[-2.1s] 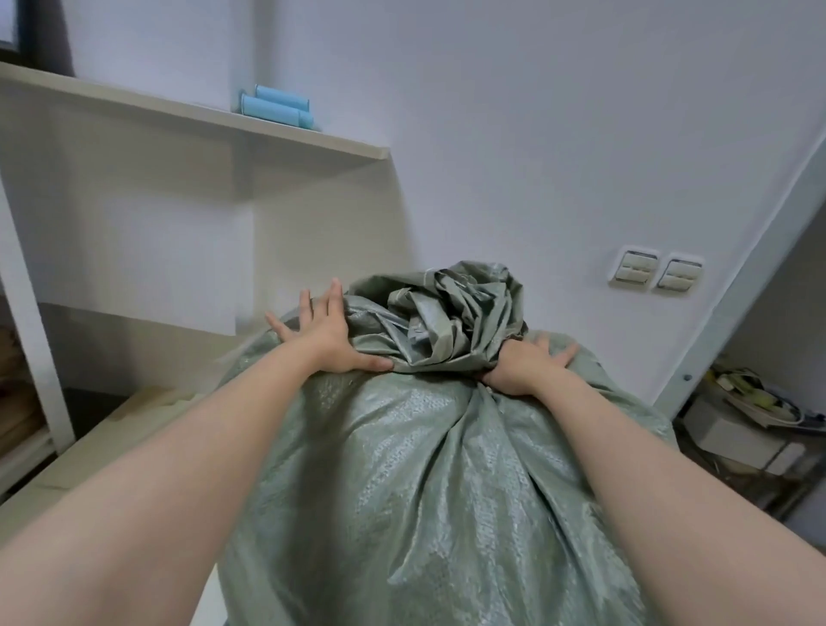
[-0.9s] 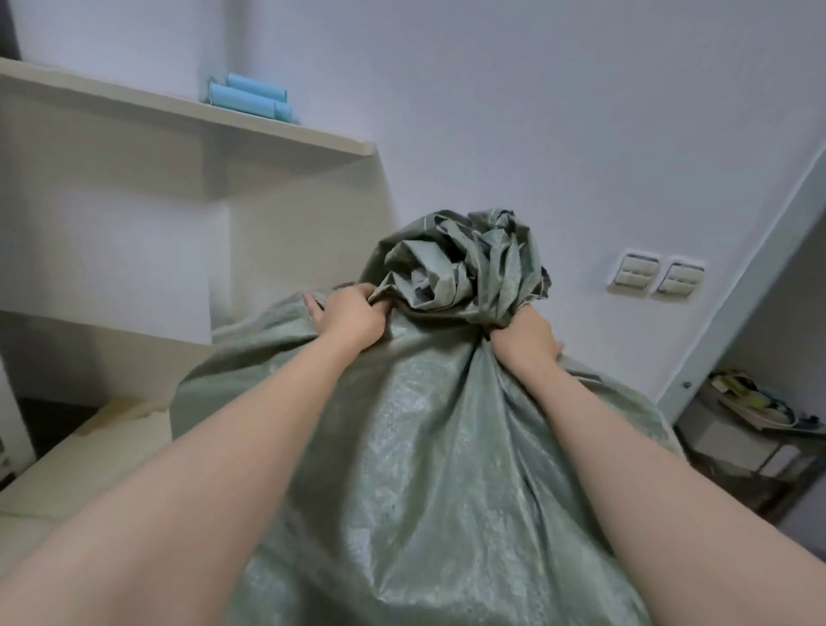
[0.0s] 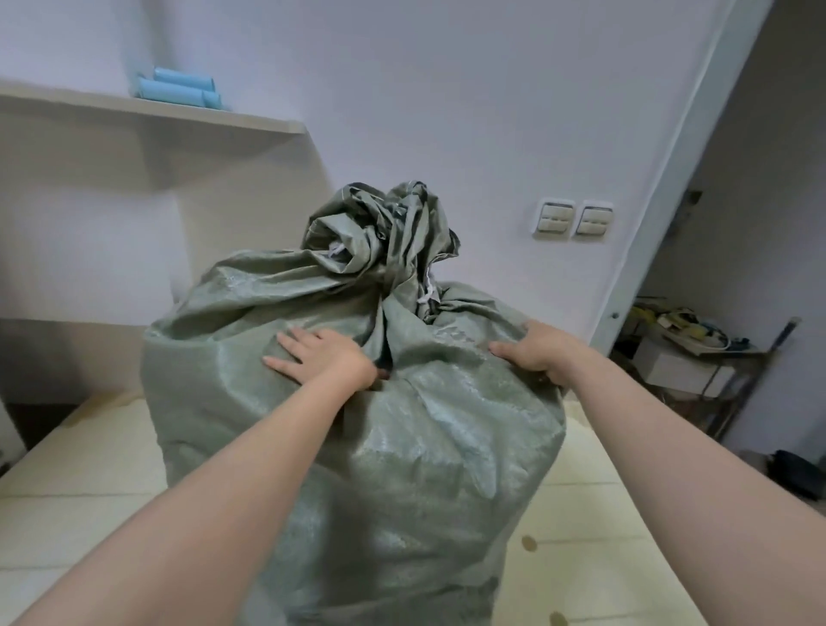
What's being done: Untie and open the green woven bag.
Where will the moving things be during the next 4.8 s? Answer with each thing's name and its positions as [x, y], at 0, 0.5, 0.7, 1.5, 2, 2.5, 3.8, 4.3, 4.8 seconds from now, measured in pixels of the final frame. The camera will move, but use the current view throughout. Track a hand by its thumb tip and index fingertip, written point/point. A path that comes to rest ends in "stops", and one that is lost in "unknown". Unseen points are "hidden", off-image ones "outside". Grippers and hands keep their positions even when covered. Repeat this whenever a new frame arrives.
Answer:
green woven bag: [361, 413] [374, 389] [365, 381] [364, 363] [357, 370] [353, 361] [369, 372] [361, 392] [361, 395]
left hand: [386, 373]/[309, 325] [292, 194]/[289, 205] [299, 199]/[296, 208] [341, 268]/[269, 208] [299, 303]/[288, 288] [285, 250]/[282, 244] [391, 252]/[393, 261] [310, 314]/[271, 259] [285, 296]/[290, 286]
right hand: [485, 342]/[521, 338] [525, 237]/[518, 232] [486, 244]/[477, 245] [388, 276]/[443, 247] [431, 289]/[437, 291] [444, 269]/[443, 278] [340, 280]/[376, 260] [371, 305]/[395, 288] [373, 296]/[386, 287]

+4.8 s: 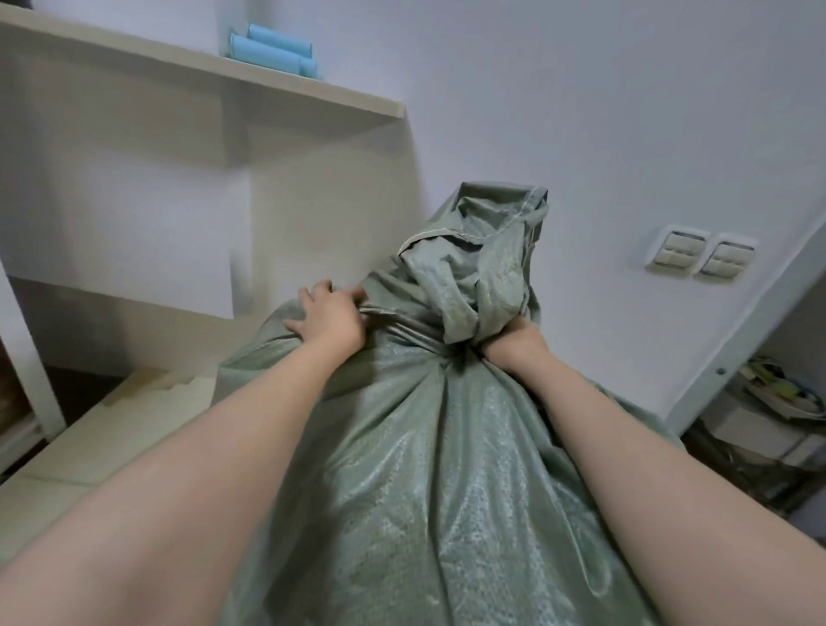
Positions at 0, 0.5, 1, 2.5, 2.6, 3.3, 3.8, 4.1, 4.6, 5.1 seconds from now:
green woven bag: [439, 445] [456, 384] [459, 438] [455, 436] [451, 436] [442, 376] [444, 384] [465, 352] [459, 373] [444, 397]
left hand: [362, 312]/[368, 300] [390, 190]/[400, 171] [444, 306]/[404, 274] [453, 286]/[456, 292] [451, 310]/[437, 308] [424, 296]/[345, 202] [410, 284]/[373, 291] [413, 209]/[407, 208] [421, 269]/[377, 262] [384, 328]/[303, 294]
right hand: [468, 327]/[479, 314] [502, 226]/[512, 220] [478, 334]/[509, 322] [614, 336]/[605, 350] [590, 356]/[593, 371] [517, 333]/[521, 323] [538, 314]/[539, 329] [573, 243]/[558, 247] [534, 312]/[531, 323] [504, 326]/[542, 311]

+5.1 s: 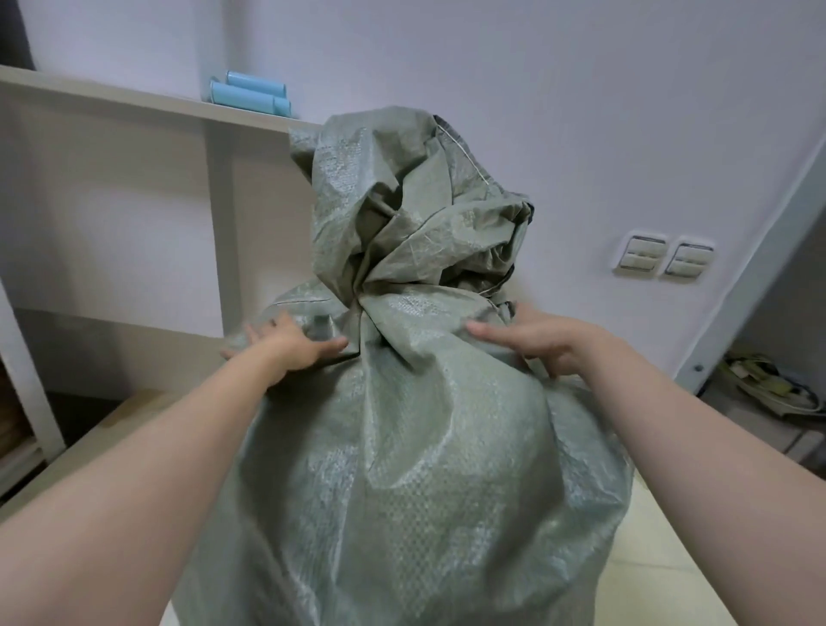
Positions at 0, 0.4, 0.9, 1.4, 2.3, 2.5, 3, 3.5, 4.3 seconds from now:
green woven bag: [413, 400] [404, 411] [410, 387] [407, 401] [409, 380] [409, 367] [416, 323] [409, 371] [398, 415]
left hand: [354, 338]/[281, 311] [289, 326]/[298, 336] [304, 239]/[307, 229] [319, 304]/[339, 316] [328, 311]/[333, 313] [311, 271]/[318, 268] [340, 216]/[348, 205] [359, 323]/[355, 312] [349, 405]/[318, 399]
right hand: [458, 329]/[505, 316] [489, 344]/[496, 351] [528, 272]/[517, 264] [434, 339]/[436, 342] [481, 336]/[479, 339] [486, 299]/[478, 288] [501, 254]/[498, 244] [469, 322]/[478, 323] [465, 422]/[487, 402]

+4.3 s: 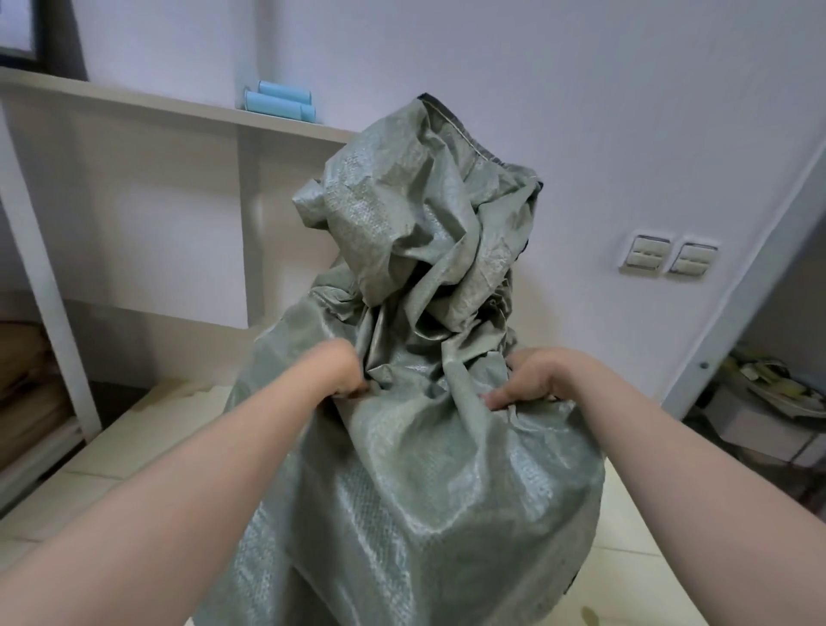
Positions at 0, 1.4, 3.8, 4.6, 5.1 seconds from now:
green woven bag: [413, 394] [417, 368] [409, 351] [429, 310] [414, 337]
left hand: [368, 384]/[340, 379] [356, 301]/[301, 254] [370, 286]/[368, 271] [389, 202]/[392, 182] unknown
right hand: [475, 400]/[495, 385] [464, 306]/[520, 279] unknown

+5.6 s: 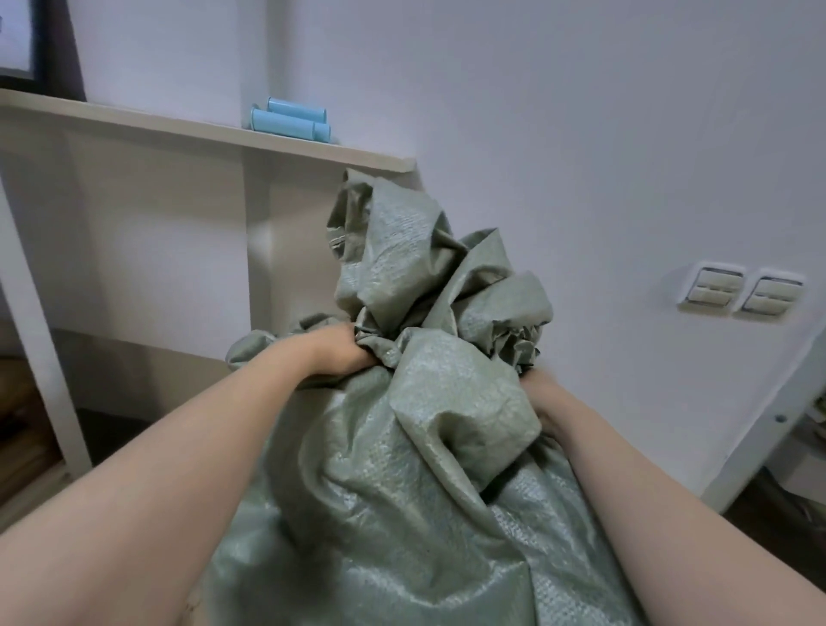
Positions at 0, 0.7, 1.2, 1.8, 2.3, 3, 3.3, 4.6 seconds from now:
green woven bag: [419, 432] [433, 417] [465, 377] [446, 501] [462, 526] [443, 510] [453, 457] [523, 374]
left hand: [394, 354]/[375, 355] [366, 286]/[370, 278] [397, 227]/[408, 193] [375, 374]/[356, 364] [448, 481]/[395, 377] [371, 416]/[382, 410] [386, 349]/[387, 335] [471, 264]/[472, 256]
right hand: [493, 384]/[497, 388] [522, 340]/[528, 330] [576, 297]/[579, 299] [510, 402]/[510, 392] [489, 477]/[509, 450] [526, 485]/[525, 471] [547, 411]/[541, 400] [612, 360]/[620, 337]

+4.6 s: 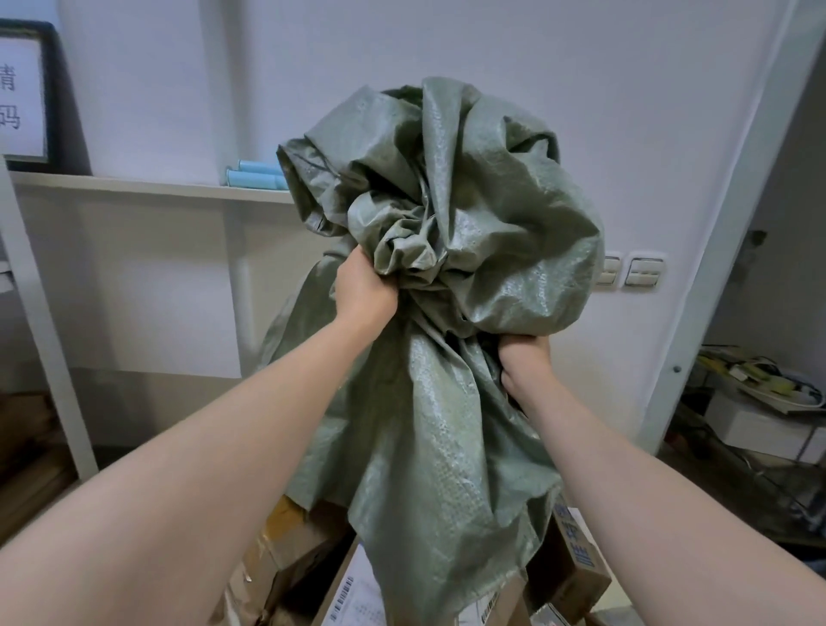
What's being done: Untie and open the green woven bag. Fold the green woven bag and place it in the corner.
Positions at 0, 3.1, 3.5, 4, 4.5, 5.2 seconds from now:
green woven bag: [432, 329] [277, 413] [239, 334] [247, 418] [285, 493] [369, 422]
left hand: [383, 258]/[385, 254] [204, 421]/[215, 423] [121, 316]/[149, 370] [260, 369]/[212, 320] [404, 455]/[331, 378] [419, 313]/[424, 302]
right hand: [494, 315]/[499, 300] [338, 463]/[344, 440] [393, 330]/[375, 295] [411, 430]/[413, 385] [478, 435]/[504, 417] [534, 333]/[524, 315]

